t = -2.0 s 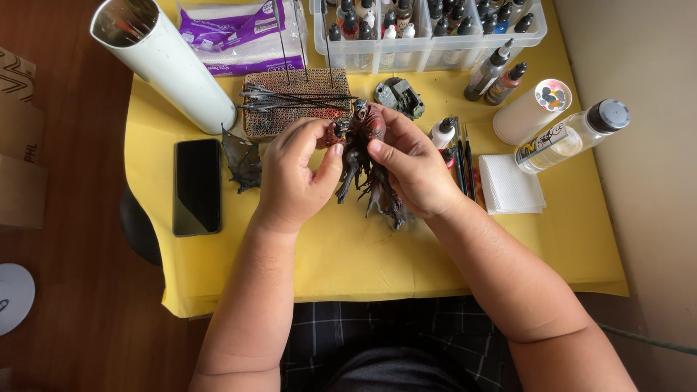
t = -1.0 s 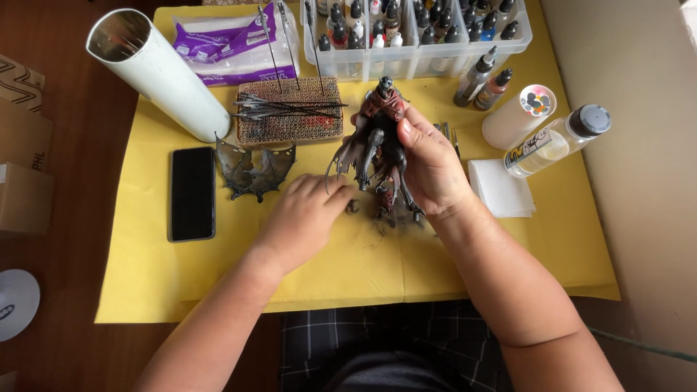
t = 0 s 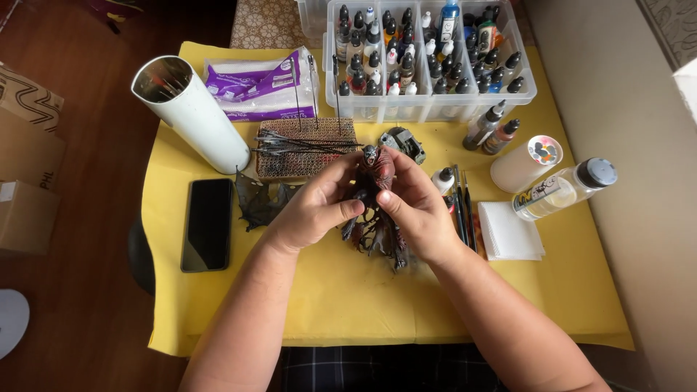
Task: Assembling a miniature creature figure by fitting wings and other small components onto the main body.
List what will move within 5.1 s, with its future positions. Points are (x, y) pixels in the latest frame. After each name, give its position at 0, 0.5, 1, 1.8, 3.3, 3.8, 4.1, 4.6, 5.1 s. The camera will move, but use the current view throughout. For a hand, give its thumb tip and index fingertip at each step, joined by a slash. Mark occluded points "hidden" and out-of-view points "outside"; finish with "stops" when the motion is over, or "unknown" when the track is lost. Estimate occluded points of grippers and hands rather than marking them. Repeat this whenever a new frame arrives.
left hand: (371, 204)/(377, 153) (365, 220)/(375, 162) (377, 226)/(381, 163) (373, 212)/(385, 162) (381, 220)/(370, 160) (374, 217)/(370, 157) (370, 216)/(373, 157) (365, 213)/(374, 161) (359, 215)/(374, 164)
right hand: (379, 194)/(382, 147) (385, 217)/(388, 148) (411, 191)/(395, 155) (399, 191)/(395, 155) (400, 185)/(383, 153) (399, 186)/(388, 154) (393, 189)/(387, 153) (388, 194)/(390, 155) (381, 201)/(389, 159)

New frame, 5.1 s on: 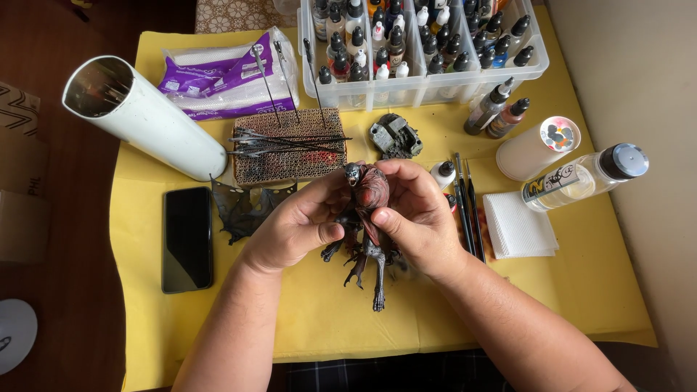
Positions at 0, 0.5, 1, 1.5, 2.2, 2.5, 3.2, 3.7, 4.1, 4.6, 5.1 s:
red-caped creature figure body: (365, 212) (364, 213) (362, 213) (358, 219) (355, 220) (357, 210) (354, 199) stops
left hand: (346, 230)/(360, 168) (343, 232)/(359, 167) (342, 228)/(360, 168) (334, 233)/(359, 179) (331, 241)/(358, 179) (338, 229)/(352, 163) (359, 223)/(343, 154) (361, 227)/(340, 158) (366, 226)/(346, 159) (359, 226)/(342, 163) (360, 224)/(343, 163)
right hand: (371, 213)/(378, 161) (365, 218)/(376, 166) (365, 217)/(377, 167) (359, 234)/(376, 180) (362, 232)/(376, 176) (363, 212)/(374, 166) (380, 183)/(366, 155) (377, 184)/(364, 153) (380, 184)/(364, 159) (377, 183)/(361, 163) (375, 182)/(359, 161)

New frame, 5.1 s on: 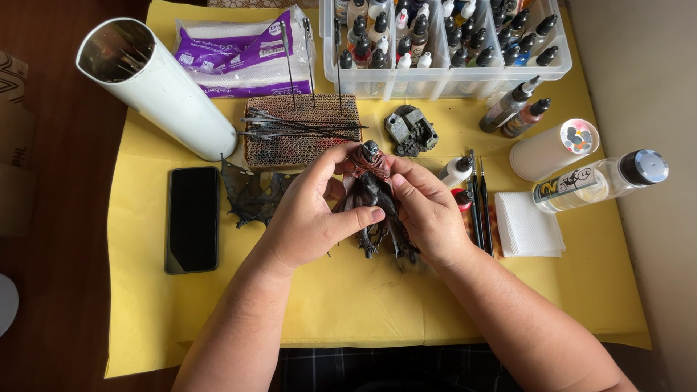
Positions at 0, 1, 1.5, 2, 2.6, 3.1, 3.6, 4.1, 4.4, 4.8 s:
red-caped creature figure body: (369, 189) (354, 177) (329, 153) (335, 156) (344, 167) (351, 174) (345, 170) (351, 171) (358, 168) (358, 169)
left hand: (381, 214)/(367, 152) (372, 195)/(349, 139) (347, 172)/(324, 109) (355, 180)/(324, 115) (357, 196)/(326, 130) (362, 203)/(332, 135) (362, 194)/(332, 140) (362, 197)/(334, 143) (332, 173)/(336, 139) (336, 174)/(331, 136)
right hand: (396, 173)/(380, 151) (376, 198)/(371, 150) (390, 190)/(371, 162) (378, 197)/(370, 187) (374, 193)/(367, 190) (372, 193)/(365, 191) (384, 191)/(368, 190) (384, 188)/(368, 191) (383, 182)/(363, 195) (385, 184)/(369, 200)

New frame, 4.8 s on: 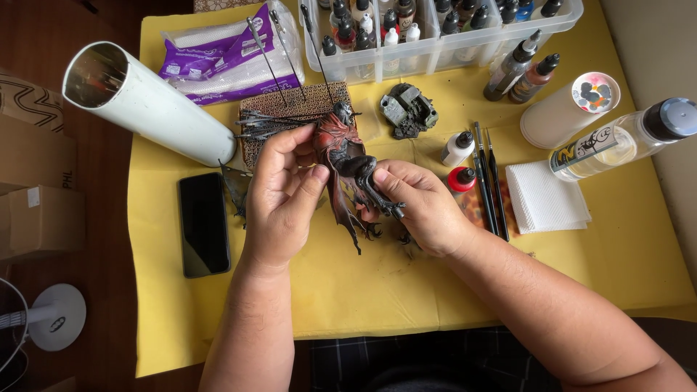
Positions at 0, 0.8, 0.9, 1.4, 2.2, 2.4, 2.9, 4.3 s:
left hand: (321, 168)/(311, 129) (310, 158)/(316, 127) (311, 158)/(321, 126) (315, 160)/(332, 126) (319, 158)/(324, 123) (317, 159)/(316, 121) (318, 155)/(318, 132) (302, 155)/(312, 121)
right hand: (375, 171)/(362, 189) (372, 180)/(365, 191) (373, 183)/(366, 194) (371, 191)/(367, 201) (374, 181)/(365, 193) (372, 180)/(360, 191) (378, 175)/(362, 187) (378, 179)/(365, 184)

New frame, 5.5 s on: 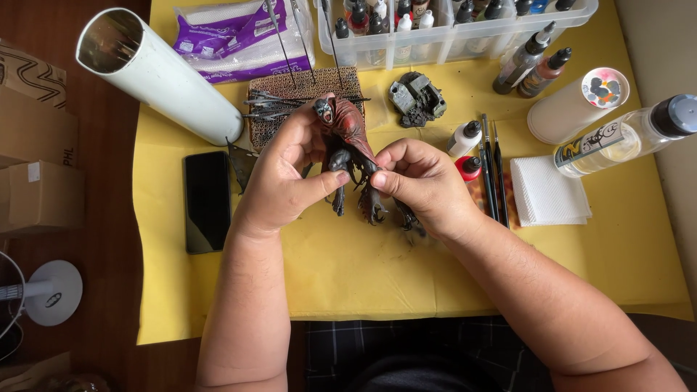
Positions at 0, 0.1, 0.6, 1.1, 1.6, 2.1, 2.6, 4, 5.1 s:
red-caped creature figure body: (344, 139) (343, 140) (338, 138) (287, 108) (286, 116) (288, 112) (397, 51) (419, 51) (425, 50)
left hand: (354, 174)/(336, 98) (350, 178)/(330, 100) (349, 173)/(323, 101) (304, 140)/(252, 76) (296, 136)/(250, 83) (299, 138)/(254, 81) (390, 87)/(380, 11) (407, 72)/(418, 12) (403, 70)/(427, 10)
right hand: (370, 178)/(375, 167) (368, 176)/(374, 163) (377, 172)/(372, 146) (343, 234)/(334, 210) (365, 196)/(380, 135) (363, 197)/(381, 128) (344, 259)/(333, 236) (351, 230)/(344, 211) (351, 227)/(343, 207)

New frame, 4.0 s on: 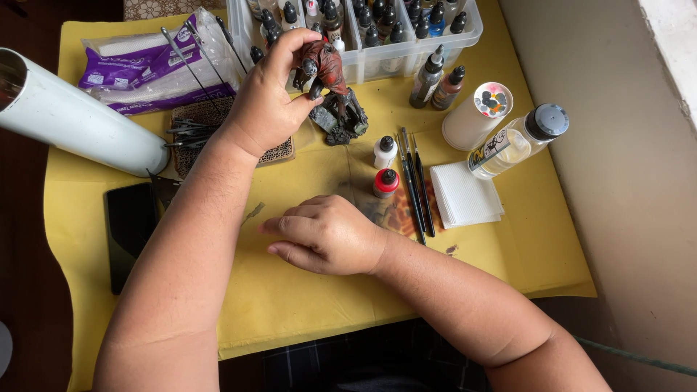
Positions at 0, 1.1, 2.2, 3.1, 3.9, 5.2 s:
red-caped creature figure body: (325, 72) (330, 70) (333, 63) (328, 77) (332, 78) (318, 87)
left hand: (319, 92)/(316, 37) (315, 90)/(324, 35) (317, 88)/(315, 39) (304, 97)/(323, 44) (317, 124)/(305, 131) (319, 116)/(310, 119)
right hand: (272, 248)/(265, 229) (274, 245)/(264, 226) (273, 242)/(293, 237) (352, 111)/(356, 62) (329, 107)/(333, 65) (330, 113)/(306, 44)

